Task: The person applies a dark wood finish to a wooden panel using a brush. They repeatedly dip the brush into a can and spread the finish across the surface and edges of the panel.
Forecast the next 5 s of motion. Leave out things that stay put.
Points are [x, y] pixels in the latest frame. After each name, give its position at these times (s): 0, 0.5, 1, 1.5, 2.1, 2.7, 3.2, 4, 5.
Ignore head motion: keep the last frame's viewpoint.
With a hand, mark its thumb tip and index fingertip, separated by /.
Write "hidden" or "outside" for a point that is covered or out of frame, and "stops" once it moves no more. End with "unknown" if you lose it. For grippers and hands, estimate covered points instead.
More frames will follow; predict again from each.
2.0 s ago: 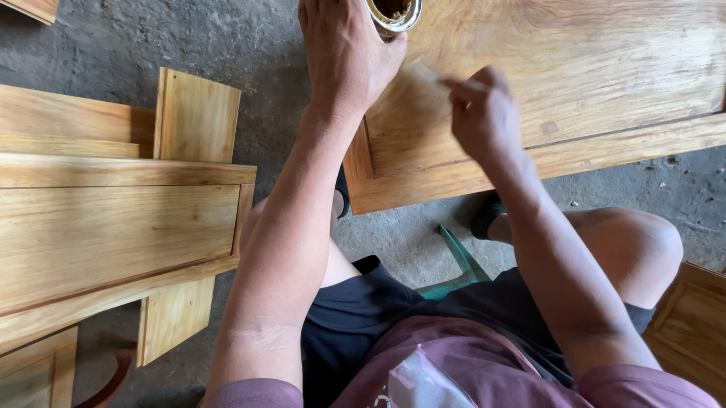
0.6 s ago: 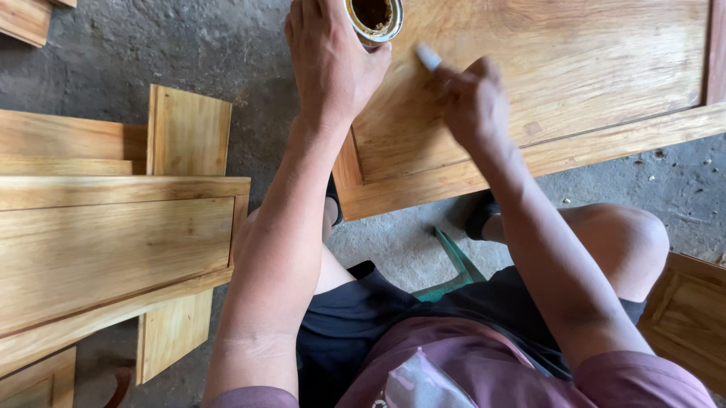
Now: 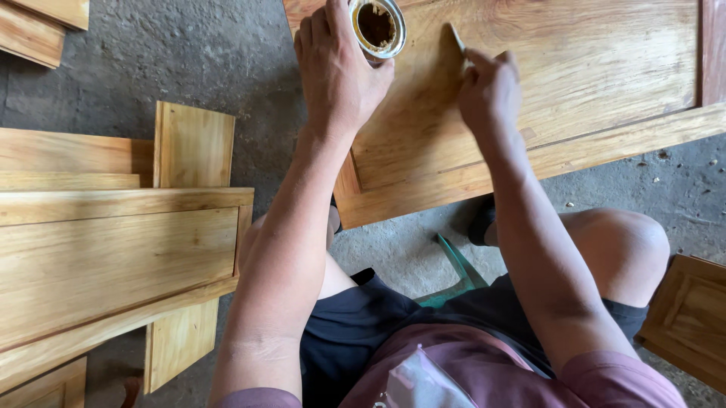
small open metal can: [377, 29] [407, 44] [456, 92] [420, 61] [406, 55] [393, 51] [404, 62] [464, 198] [338, 140]
thin knife-like applicator: [463, 48] [484, 52] [479, 94] [518, 50] [485, 21] [470, 16] [439, 83] [649, 99] [624, 90]
wooden door panel with reddish frame end: [524, 70] [524, 70] [524, 70] [524, 70] [524, 70] [524, 70] [524, 70] [518, 87] [449, 33]
left hand: [384, 52]/outside [410, 69]/[396, 8] [439, 105]/[458, 53] [425, 87]/[407, 35] [415, 85]/[390, 32] [404, 82]/[374, 30] [413, 92]/[388, 39] [475, 222]/[456, 174] [332, 135]/[309, 126]
right hand: [461, 77]/[451, 60] [502, 72]/[490, 65] [480, 105]/[472, 98] [529, 60]/[518, 49] [501, 40]/[489, 21] [463, 46]/[456, 27] [463, 83]/[451, 73] [658, 112]/[647, 110] [630, 108]/[632, 104]

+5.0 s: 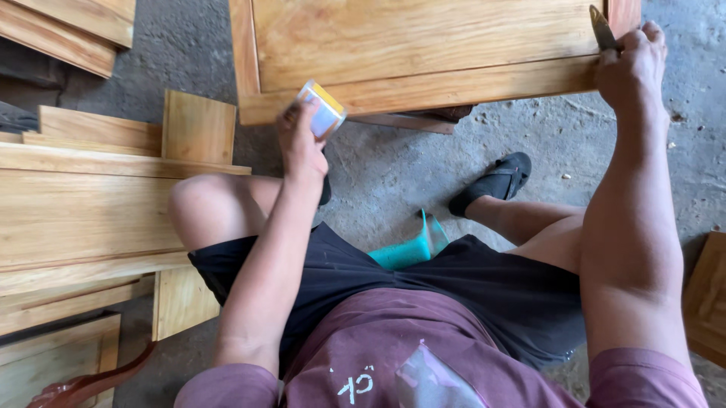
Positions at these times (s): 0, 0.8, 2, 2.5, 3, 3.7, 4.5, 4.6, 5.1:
small open metal can: [321, 110] [355, 40] [341, 129] [330, 91] [321, 59] [330, 58] [327, 44] stops
thin knife-like applicator: [606, 39] [467, 183] [441, 158] [378, 94] [376, 93] [410, 99] [408, 90] [440, 111] [460, 95]
wooden door panel with reddish frame end: [427, 11] [438, 57] [415, 56] stops
left hand: [313, 103]/[298, 101] [367, 36]/[354, 16] [363, 147]/[325, 105] unknown
right hand: [614, 56]/[617, 52] [469, 192]/[470, 194] [456, 164]/[450, 162] [400, 111]/[385, 102] [397, 94]/[381, 94] [425, 93]/[412, 95] [426, 87]/[414, 86] [454, 118]/[443, 111] [475, 103]/[466, 94]

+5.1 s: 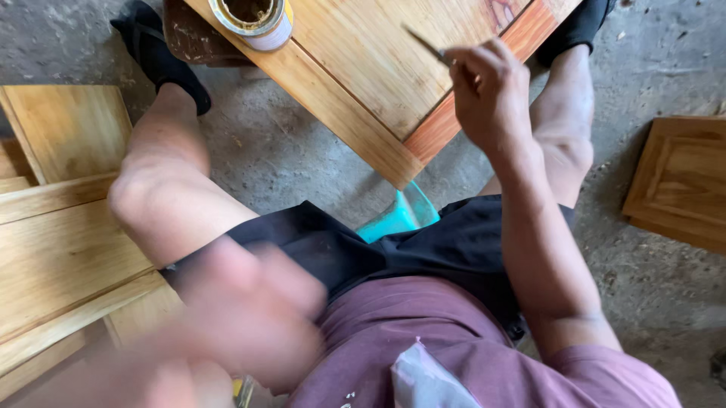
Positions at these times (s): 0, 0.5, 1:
small open metal can: [254, 16] [276, 2] [301, 10]
thin knife-like applicator: [440, 54] [425, 25] outside
left hand: [337, 317]/[287, 212] [315, 40]/outside [334, 42]/outside
right hand: [460, 62]/[448, 52] outside outside

